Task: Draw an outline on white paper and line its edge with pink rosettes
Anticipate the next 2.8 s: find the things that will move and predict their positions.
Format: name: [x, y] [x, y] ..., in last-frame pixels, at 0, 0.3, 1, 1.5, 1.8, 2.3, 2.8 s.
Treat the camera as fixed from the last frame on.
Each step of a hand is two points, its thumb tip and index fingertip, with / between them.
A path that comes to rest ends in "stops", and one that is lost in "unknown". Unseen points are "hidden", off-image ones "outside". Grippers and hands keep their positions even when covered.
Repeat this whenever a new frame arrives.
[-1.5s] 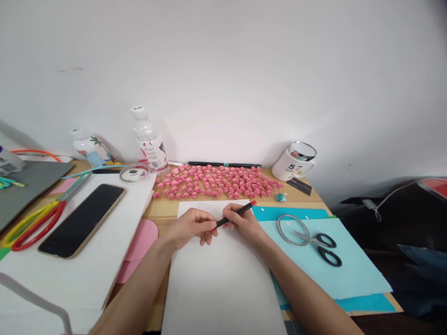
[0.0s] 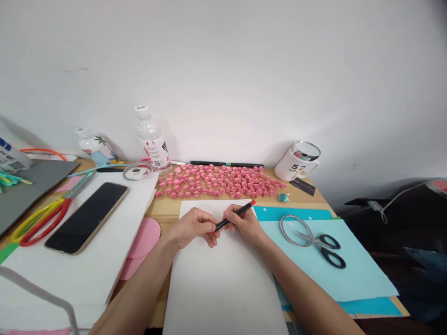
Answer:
black and red mechanical pencil: [233, 217] [234, 216] [232, 220] [233, 214] [252, 241] [275, 278] [253, 264]
left hand: [214, 231]/[222, 235] [219, 225]/[223, 232] [219, 224]/[220, 235] [181, 224]/[186, 213] [181, 243]/[187, 233] [174, 238]/[175, 228] [176, 244]/[178, 227]
right hand: [223, 212]/[227, 221] [226, 207]/[229, 219] [224, 207]/[229, 222] [229, 205]/[224, 215] [245, 241]/[233, 231] [266, 277]/[260, 262] [250, 253]/[234, 248]

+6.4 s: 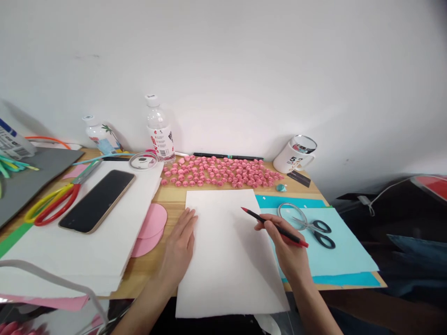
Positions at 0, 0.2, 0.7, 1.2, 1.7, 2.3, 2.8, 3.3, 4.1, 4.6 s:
black and red mechanical pencil: [275, 227] [249, 219] [211, 198] [207, 197] [207, 199] [208, 201] [211, 206] [208, 203] [209, 206] [210, 206]
left hand: [190, 230]/[199, 217] [191, 231]/[202, 220] [183, 225]/[185, 205] [184, 225]/[180, 202] [184, 224]/[180, 202] [183, 224]/[178, 202] [182, 224]/[173, 201] [183, 225]/[173, 201] [182, 228]/[171, 200] [180, 225]/[169, 201]
right hand: [265, 222]/[260, 220] [239, 215]/[236, 217] [205, 199]/[202, 196] [204, 199]/[199, 195] [203, 201]/[198, 197] [205, 202]/[199, 199] [208, 204]/[201, 206] [207, 204]/[199, 202] [208, 207]/[201, 207] [209, 206]/[202, 207]

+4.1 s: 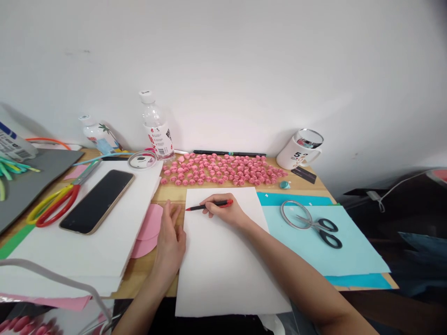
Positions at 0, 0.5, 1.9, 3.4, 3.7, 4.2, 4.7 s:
black and red mechanical pencil: [209, 206] [209, 206] [287, 202] [279, 202] [279, 202] [279, 207] [285, 216]
left hand: [181, 228]/[169, 200] [179, 225]/[168, 201] [199, 237]/[193, 210] [198, 240]/[202, 225] stops
right hand: [208, 206]/[200, 207] [208, 205]/[201, 207] [274, 196]/[270, 195] [263, 196]/[259, 195] [263, 197]/[259, 196] [264, 201]/[259, 201] [268, 209]/[262, 208]

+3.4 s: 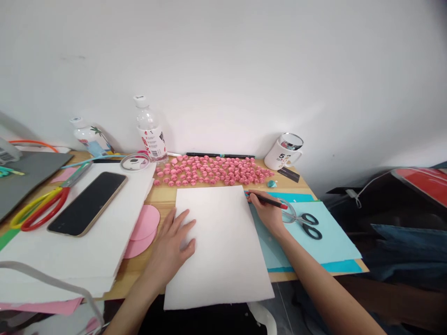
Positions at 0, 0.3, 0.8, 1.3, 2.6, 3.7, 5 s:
black and red mechanical pencil: [266, 199] [266, 200] [266, 204] [271, 212] [286, 249] [281, 247] [196, 221]
left hand: [191, 238]/[195, 224] [191, 238]/[195, 224] [191, 238]/[195, 223] [191, 238]/[195, 223] [177, 225]/[166, 204] [184, 250]/[172, 221] [185, 252]/[159, 218]
right hand: [252, 194]/[249, 193] [252, 195]/[249, 195] [253, 199]/[249, 199] [257, 206]/[251, 206] [266, 236]/[260, 231] [262, 234]/[257, 232] [187, 221]/[179, 218]

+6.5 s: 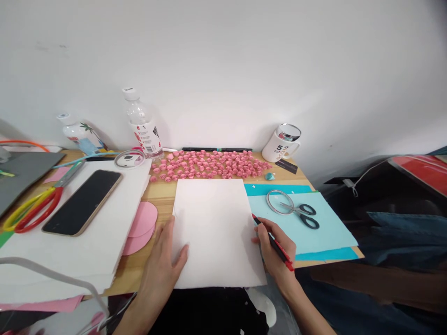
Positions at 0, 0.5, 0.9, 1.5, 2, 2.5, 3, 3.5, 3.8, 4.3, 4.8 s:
black and red mechanical pencil: [272, 241] [269, 235] [267, 227] [272, 246] [277, 254] [296, 264] [272, 252] [279, 245] [273, 246] [271, 247] [267, 251]
white sheet of paper: [213, 231] [213, 231] [213, 231] [213, 231] [214, 232] [210, 216] [209, 239] [212, 236] stops
left hand: [183, 244]/[172, 217] [183, 243]/[174, 220] [184, 243]/[173, 221] [184, 243]/[172, 221] [180, 244]/[165, 222] [176, 243]/[171, 229] [180, 244]/[165, 221] [182, 244]/[176, 226] [184, 244]/[169, 217] [187, 243]/[158, 213] [187, 242]/[154, 214]
right hand: [260, 225]/[257, 219] [257, 221]/[256, 215] [256, 215]/[253, 210] [258, 231]/[256, 225] [260, 238]/[261, 230] [270, 241]/[278, 239] [257, 237]/[256, 230] [263, 228]/[259, 217] [258, 229]/[254, 223] [257, 230]/[252, 224] [254, 236]/[249, 229]

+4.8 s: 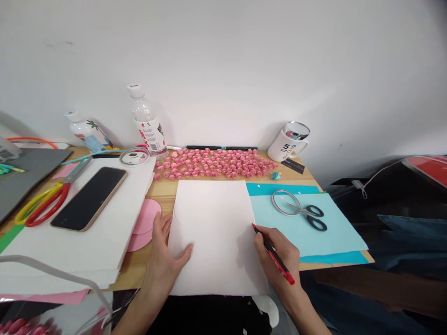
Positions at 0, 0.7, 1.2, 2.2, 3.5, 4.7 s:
black and red mechanical pencil: [272, 252] [226, 265] [201, 253] [224, 260] [274, 260] [284, 246]
right hand: [259, 236]/[254, 229] [212, 251]/[206, 239] [191, 246]/[184, 236] [212, 252]/[204, 243] [258, 246]/[251, 238] [267, 232]/[261, 229]

